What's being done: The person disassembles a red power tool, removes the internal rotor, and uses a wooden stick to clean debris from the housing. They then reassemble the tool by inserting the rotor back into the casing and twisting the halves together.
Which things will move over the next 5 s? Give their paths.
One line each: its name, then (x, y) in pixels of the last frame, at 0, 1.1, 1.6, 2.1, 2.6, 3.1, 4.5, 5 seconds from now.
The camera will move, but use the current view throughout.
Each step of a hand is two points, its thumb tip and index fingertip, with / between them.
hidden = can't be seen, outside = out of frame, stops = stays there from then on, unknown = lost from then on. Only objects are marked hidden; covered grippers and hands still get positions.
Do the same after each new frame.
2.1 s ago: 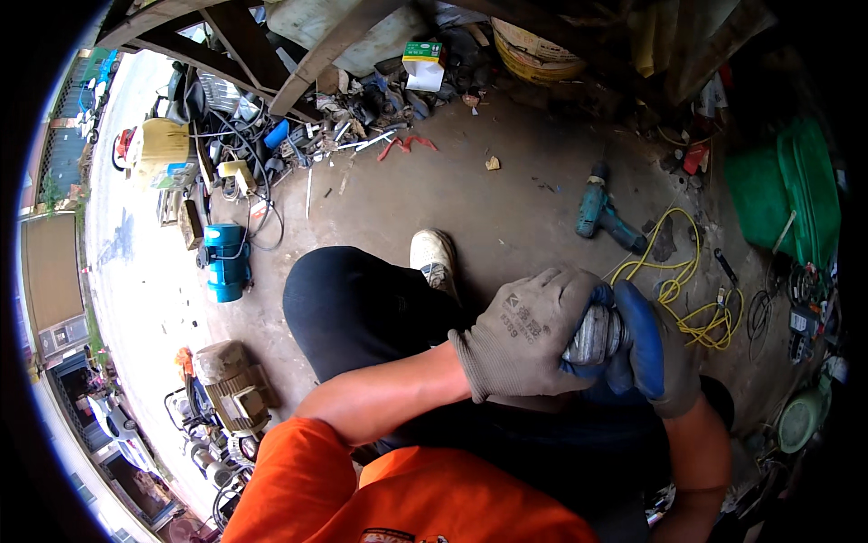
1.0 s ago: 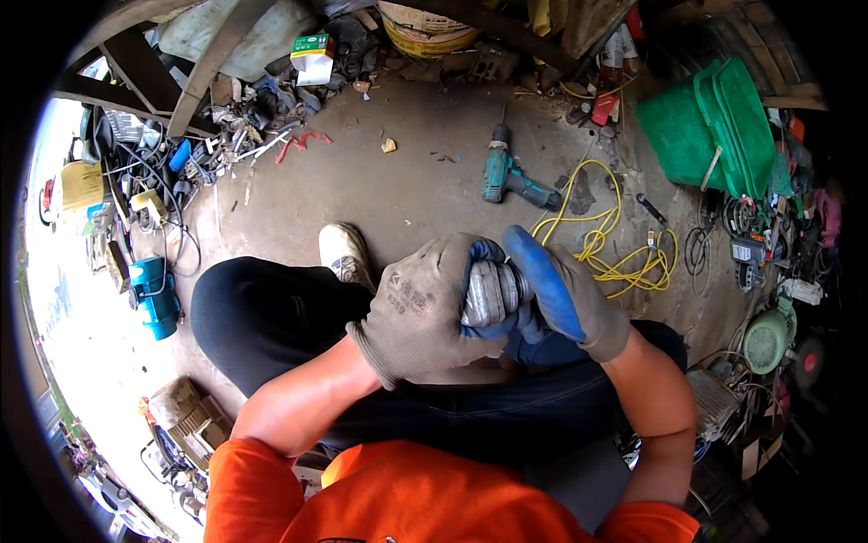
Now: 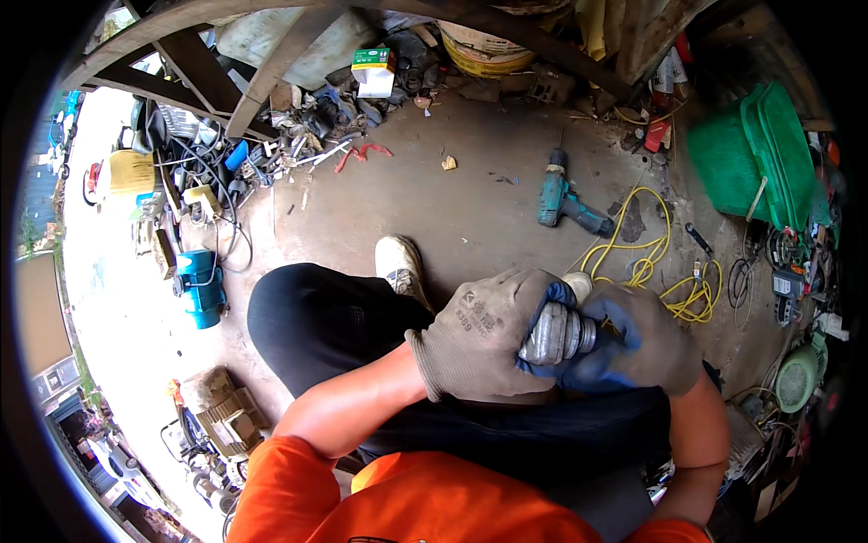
red angle grinder body: (540, 335) (530, 344) (532, 332) (527, 312) (527, 312) (518, 300) (530, 312) (538, 319)
round metal gear and spindle assembly: (580, 334) (549, 341) (552, 328) (547, 309) (546, 310) (551, 296) (582, 240) (599, 245)
left hand: (559, 382)/(556, 298) (534, 368)/(533, 314) (536, 354)/(536, 296) (536, 346)/(526, 286) (531, 337)/(529, 279) (554, 342)/(544, 268) (515, 245)/(545, 251) (516, 239)/(565, 253)
right hand: (583, 347)/(579, 312) (550, 348)/(563, 336) (553, 337)/(560, 322) (555, 317)/(563, 307) (557, 317)/(559, 303) (565, 304)/(553, 278) (564, 267)/(598, 215) (594, 278)/(629, 224)

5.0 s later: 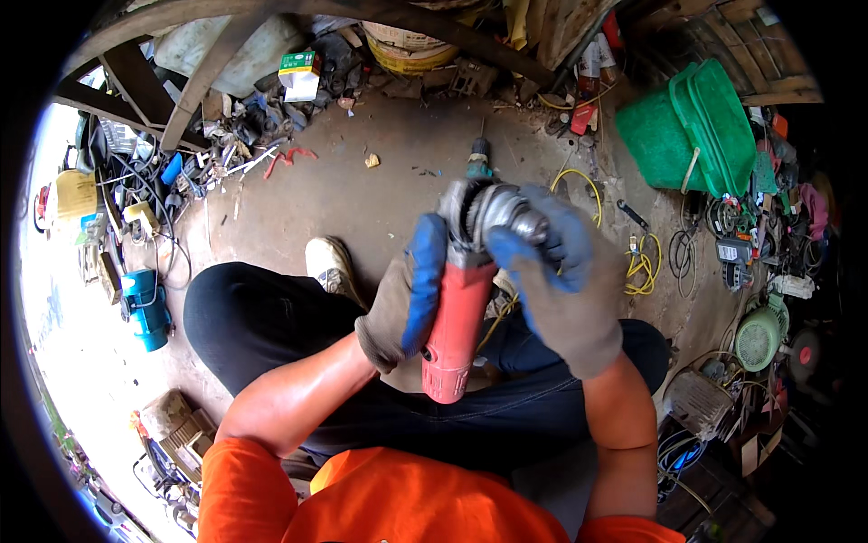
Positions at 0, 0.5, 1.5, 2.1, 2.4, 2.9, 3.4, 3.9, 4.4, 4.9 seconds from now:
round metal gear and spindle assembly: (507, 216) (573, 211) (572, 241) (547, 238) (543, 238) (549, 243) (551, 243) (547, 237) stops
left hand: (425, 220)/(481, 231) (401, 205)/(516, 250) (393, 216)/(516, 264) (383, 221)/(502, 274) (387, 220)/(496, 269) (385, 222)/(502, 275) stops
right hand: (505, 248)/(539, 192) (630, 221)/(569, 208) (617, 246)/(541, 209) (589, 232)/(529, 209) (589, 221)/(526, 209) (595, 221)/(522, 217) (590, 223)/(521, 211) (592, 220)/(518, 218) (588, 214)/(519, 220) (596, 212)/(534, 212)

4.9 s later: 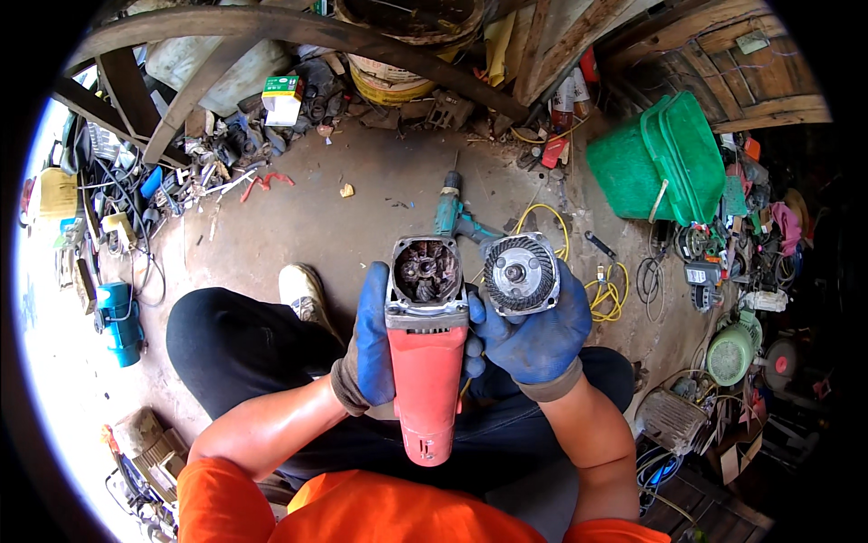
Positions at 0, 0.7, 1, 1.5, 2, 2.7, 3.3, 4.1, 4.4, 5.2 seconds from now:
red angle grinder body: (427, 348) (427, 347) (427, 348) (426, 347) (427, 347) (368, 321) (341, 345) (377, 280) (332, 277) (173, 239)
round metal gear and spindle assembly: (519, 274) (523, 279) (526, 280) (526, 279) (524, 279) (462, 254) (416, 288) (433, 211) (381, 177) (182, 127)
left hand: (368, 260)/(477, 310) (369, 259)/(480, 310) (370, 258)/(479, 310) (375, 258)/(479, 309) (378, 257)/(482, 308) (328, 272)/(410, 260) (358, 305)/(363, 281) (300, 194)/(376, 194) (256, 185)/(342, 159) (178, 201)/(163, 151)
right hand: (562, 251)/(502, 254) (562, 260)/(497, 259) (568, 263)/(494, 262) (562, 264)/(493, 253) (561, 266)/(497, 256) (492, 284)/(475, 229) (414, 320)/(423, 264) (475, 270)/(467, 238) (505, 214)/(497, 200) (290, 431)/(298, 398)

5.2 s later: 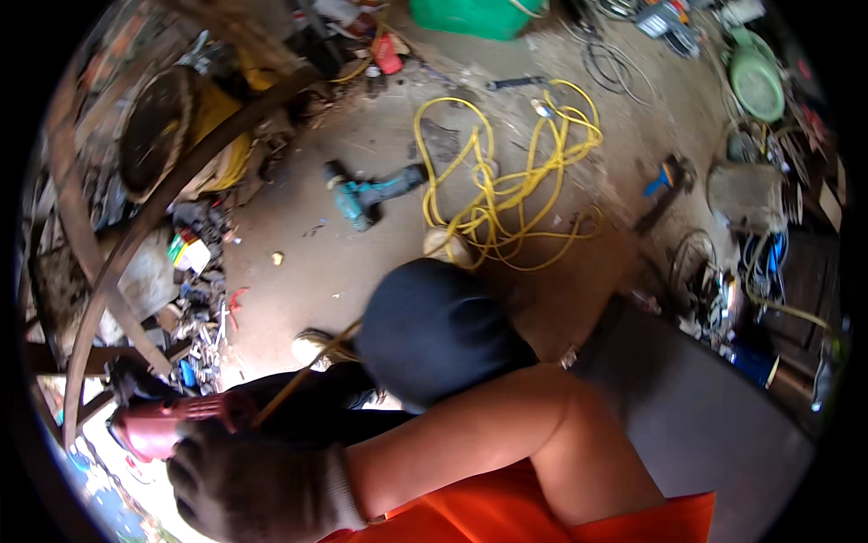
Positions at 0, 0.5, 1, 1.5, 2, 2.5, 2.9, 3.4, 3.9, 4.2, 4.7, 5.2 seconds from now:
red angle grinder body: (176, 425) (164, 412) (188, 430) (195, 427) (206, 417) (217, 400) (207, 386) (247, 414) (274, 409) (285, 392) (299, 372) (291, 374)
round metal gear and spindle assembly: (129, 379) (123, 364) (133, 374) (138, 364) (147, 354) (163, 334) (172, 319) (243, 371) (278, 370) (290, 338) (309, 313) (302, 314)
long thin wooden stick: hidden (426, 153) (426, 153) (426, 153) (438, 155) (435, 168) (420, 130) outside (167, 261) (245, 150) (305, 45) (326, 9)
left hand: (159, 410)/(136, 393) (156, 399)/(131, 387) (154, 404)/(131, 397) (154, 388)/(131, 379) (166, 368)/(142, 353) (188, 374)/(159, 339) (153, 401)/(155, 329) (182, 373)/(192, 340) (213, 363)/(218, 345) (224, 361)/(240, 336) (241, 357)/(267, 317) (235, 356)/(271, 312)
right hand: (211, 505)/(208, 488) (190, 538)/(176, 509) (423, 208)/(425, 209) (430, 212)/(437, 213) (436, 186)/(436, 195) (440, 201)/(442, 200) (465, 185)/(464, 190) (182, 44)/(194, 51) (181, 309)/(178, 289) (181, 200)/(184, 209) (205, 135)/(206, 131) (220, 71)/(221, 69)

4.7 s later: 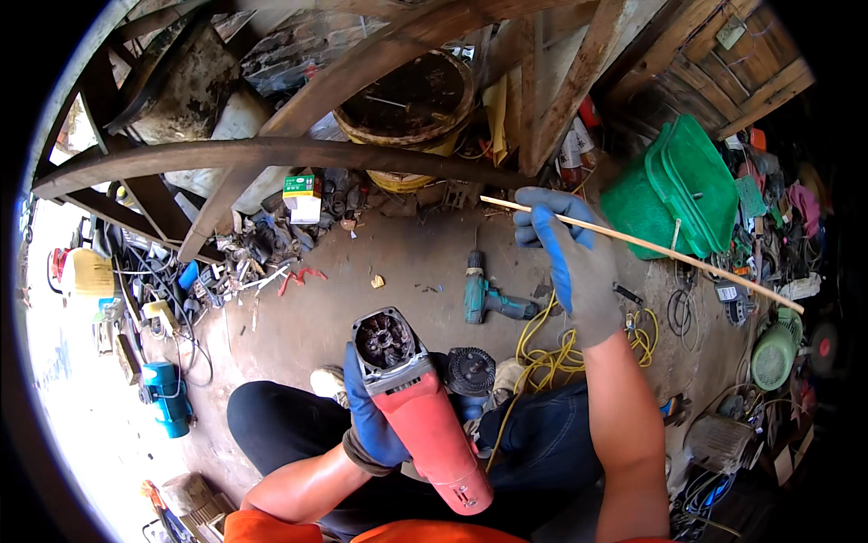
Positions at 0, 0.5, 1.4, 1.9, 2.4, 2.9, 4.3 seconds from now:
red angle grinder body: (416, 407) (413, 406) (418, 396) (432, 415) (446, 444) (452, 440) (452, 438)
round metal gear and spindle assembly: (469, 372) (464, 369) (468, 361) (490, 385) (502, 429) (512, 425) (515, 421)
long thin wooden stick: (646, 244) (588, 162) (591, 157) (641, 290) (605, 436) (600, 438) (595, 444)
left hand: (356, 355)/(417, 347) (355, 352)/(427, 346) (351, 345)/(431, 337) (356, 353)/(437, 356) (387, 379)/(460, 385) (376, 370)/(453, 365) (372, 369)/(435, 348)
right hand: (541, 205)/(529, 195) (493, 120)/(490, 117) (499, 125)/(494, 119) (622, 296)/(587, 264) (545, 423)/(527, 407) (533, 421)/(521, 399) (546, 425)/(522, 408)

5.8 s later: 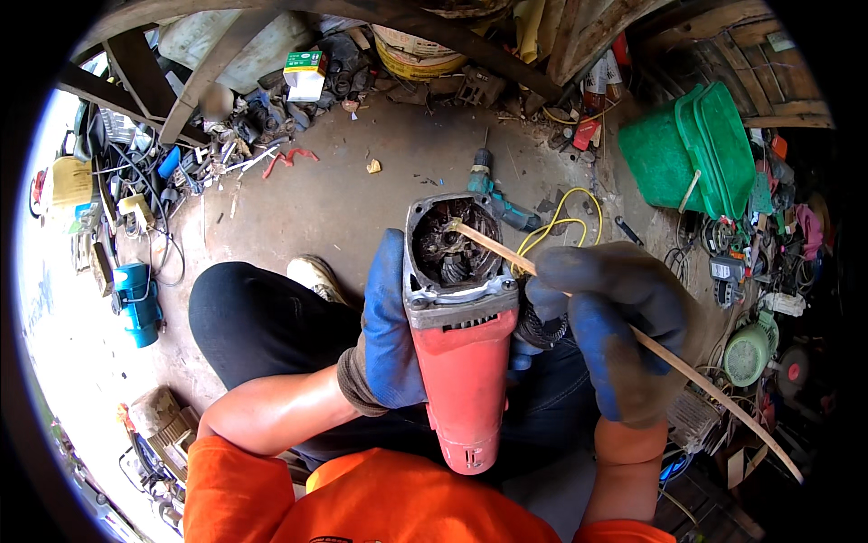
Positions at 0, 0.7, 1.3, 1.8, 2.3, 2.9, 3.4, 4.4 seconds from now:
long thin wooden stick: (637, 335) (632, 334) (628, 347) (620, 356) (623, 360) (628, 364) (621, 370) (610, 346)
left hand: (375, 243)/(479, 224) (374, 243)/(478, 229) (376, 243)/(481, 232) (375, 244)/(478, 234) (374, 242)/(480, 235) (374, 243)/(477, 237) (371, 238)/(461, 225) (386, 240)/(472, 230)
right hand: (572, 310)/(570, 271) (577, 308)/(563, 275) (580, 327)/(564, 282) (568, 335)/(557, 290) (574, 330)/(563, 292) (571, 340)/(564, 302) (571, 337)/(561, 307) (546, 311)/(535, 281)

